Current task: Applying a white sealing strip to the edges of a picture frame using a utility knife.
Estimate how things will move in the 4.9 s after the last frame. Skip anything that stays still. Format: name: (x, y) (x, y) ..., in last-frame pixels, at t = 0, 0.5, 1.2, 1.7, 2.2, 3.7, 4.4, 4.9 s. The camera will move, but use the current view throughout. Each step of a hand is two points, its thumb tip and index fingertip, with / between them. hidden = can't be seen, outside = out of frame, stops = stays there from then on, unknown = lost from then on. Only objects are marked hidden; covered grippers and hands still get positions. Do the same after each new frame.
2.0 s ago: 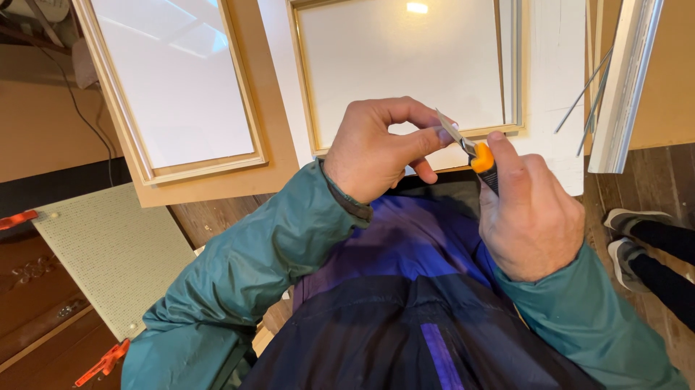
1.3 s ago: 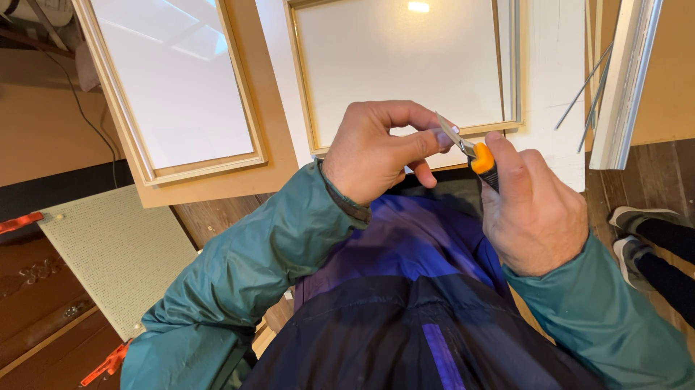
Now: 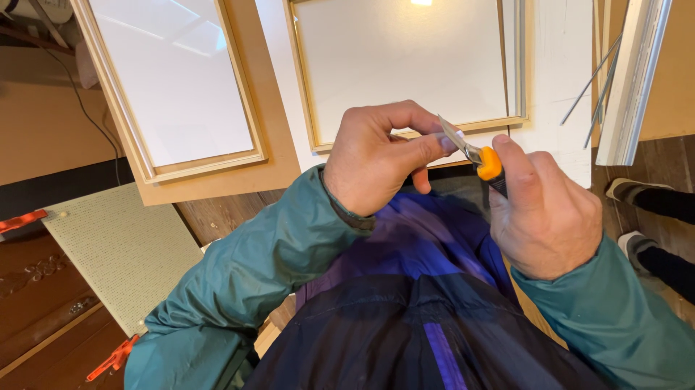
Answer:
orange and black utility knife: (491, 166) (494, 171) (498, 178) (511, 178) (690, 77) (655, 110) stops
white sealing strip: (458, 134) (463, 141) (467, 151) (480, 156) (471, 138) (407, 115) (432, 132) (402, 153)
left hand: (446, 141)/(451, 138) (450, 146)/(457, 145) (451, 152)/(455, 150) (460, 164)/(474, 155) (467, 145)/(479, 130) (309, 38)/(303, 25) (306, 158)/(291, 139) (327, 176)/(323, 161)
right hand: (503, 186)/(503, 135) (499, 179)/(505, 137) (509, 185)/(507, 142) (504, 183)/(518, 144) (652, 110)/(686, 92) (477, 193)/(488, 162) (535, 126)/(529, 117) (491, 141)/(483, 132)

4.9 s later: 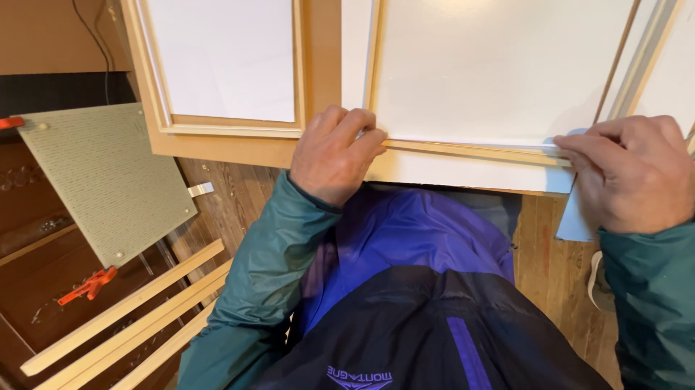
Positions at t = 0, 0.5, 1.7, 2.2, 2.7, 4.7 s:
orange and black utility knife: outside outside hidden hidden hidden (551, 170)
white sealing strip: (472, 143) (469, 146) (490, 182) (485, 140) (472, 161) (444, 156)
left hand: (381, 151)/(384, 134) (366, 146)/(368, 135) (369, 155)/(387, 128) (373, 154)/(387, 128) (389, 156)/(401, 131) (400, 160)/(397, 143)
right hand: (569, 151)/(568, 139) (578, 170)/(595, 153) (607, 225)/(613, 223) unknown

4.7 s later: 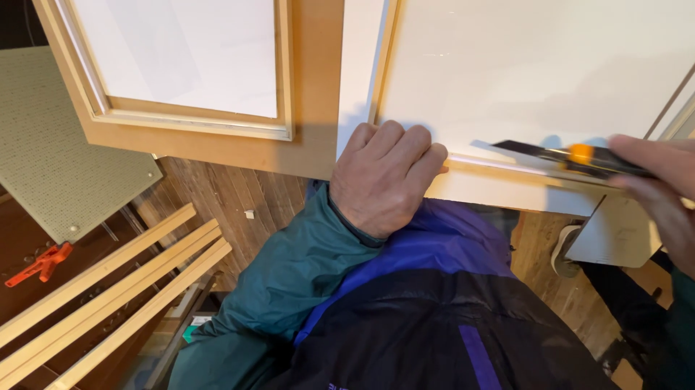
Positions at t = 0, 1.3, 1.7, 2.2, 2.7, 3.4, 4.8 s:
orange and black utility knife: (595, 160) (557, 161) (552, 162) (624, 137) hidden hidden hidden
white sealing strip: (502, 166) (501, 168) (500, 169) (505, 164) (517, 162) (524, 159) (512, 139)
wooden picture frame with glass: (532, 60) (532, 60) (532, 60) (532, 60) (532, 60) (532, 60) (533, 33)
left hand: (440, 166)/(437, 144) (430, 167)/(439, 146) (431, 169)/(440, 146) (439, 168)/(441, 148) (443, 161)/(445, 148) (451, 168)/(456, 151) outside
right hand: (618, 179)/(615, 146) (572, 176)/(565, 139) (567, 173)/(562, 138) (614, 164)/(616, 132) unknown

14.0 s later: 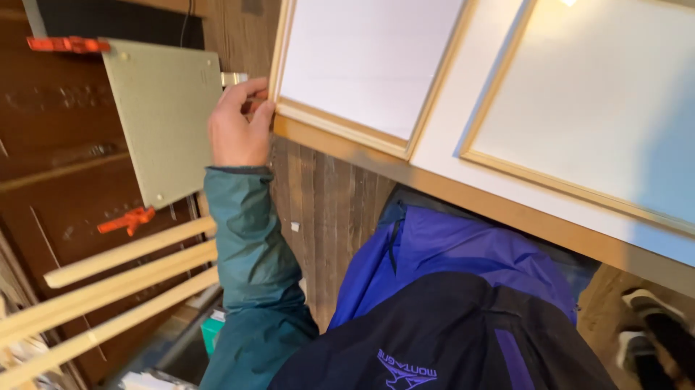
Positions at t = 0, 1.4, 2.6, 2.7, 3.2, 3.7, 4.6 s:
white sealing strip: (281, 38) (264, 53) (579, 154) (585, 158) (587, 164) (605, 156) (594, 145)
left hand: (271, 106)/(264, 87) (241, 109)/(234, 95) (474, 134)/(474, 136) (455, 132)/(457, 134) (490, 146)/(494, 124) (471, 113)/(474, 109) (467, 94)/(471, 105)
right hand: (642, 105)/(630, 92) (275, 105)/(277, 92) (689, 183)/outside outside (694, 203)/(694, 190) outside outside

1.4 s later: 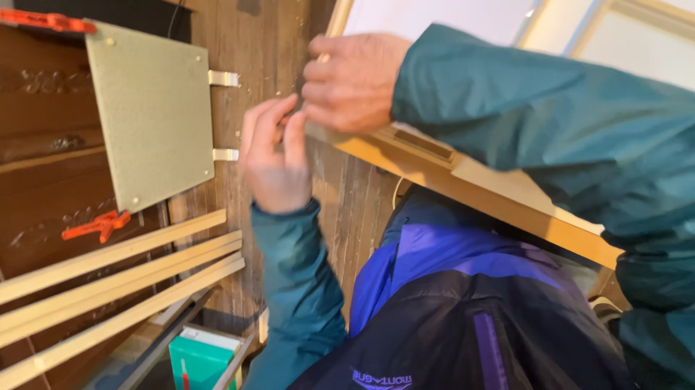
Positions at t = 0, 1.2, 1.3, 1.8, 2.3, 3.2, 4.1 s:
white sealing strip: (324, 57) (643, 181) (638, 183) (625, 185) (646, 180) (639, 170) (620, 194)
left hand: (297, 117)/(292, 102) (549, 157)/(545, 159) (525, 153)/(524, 155) (560, 169)/(566, 148) (537, 135)/(538, 130) (537, 116)/(536, 126) (540, 157)/(536, 150)
right hand: (332, 115)/(336, 100) outside outside outside outside outside outside

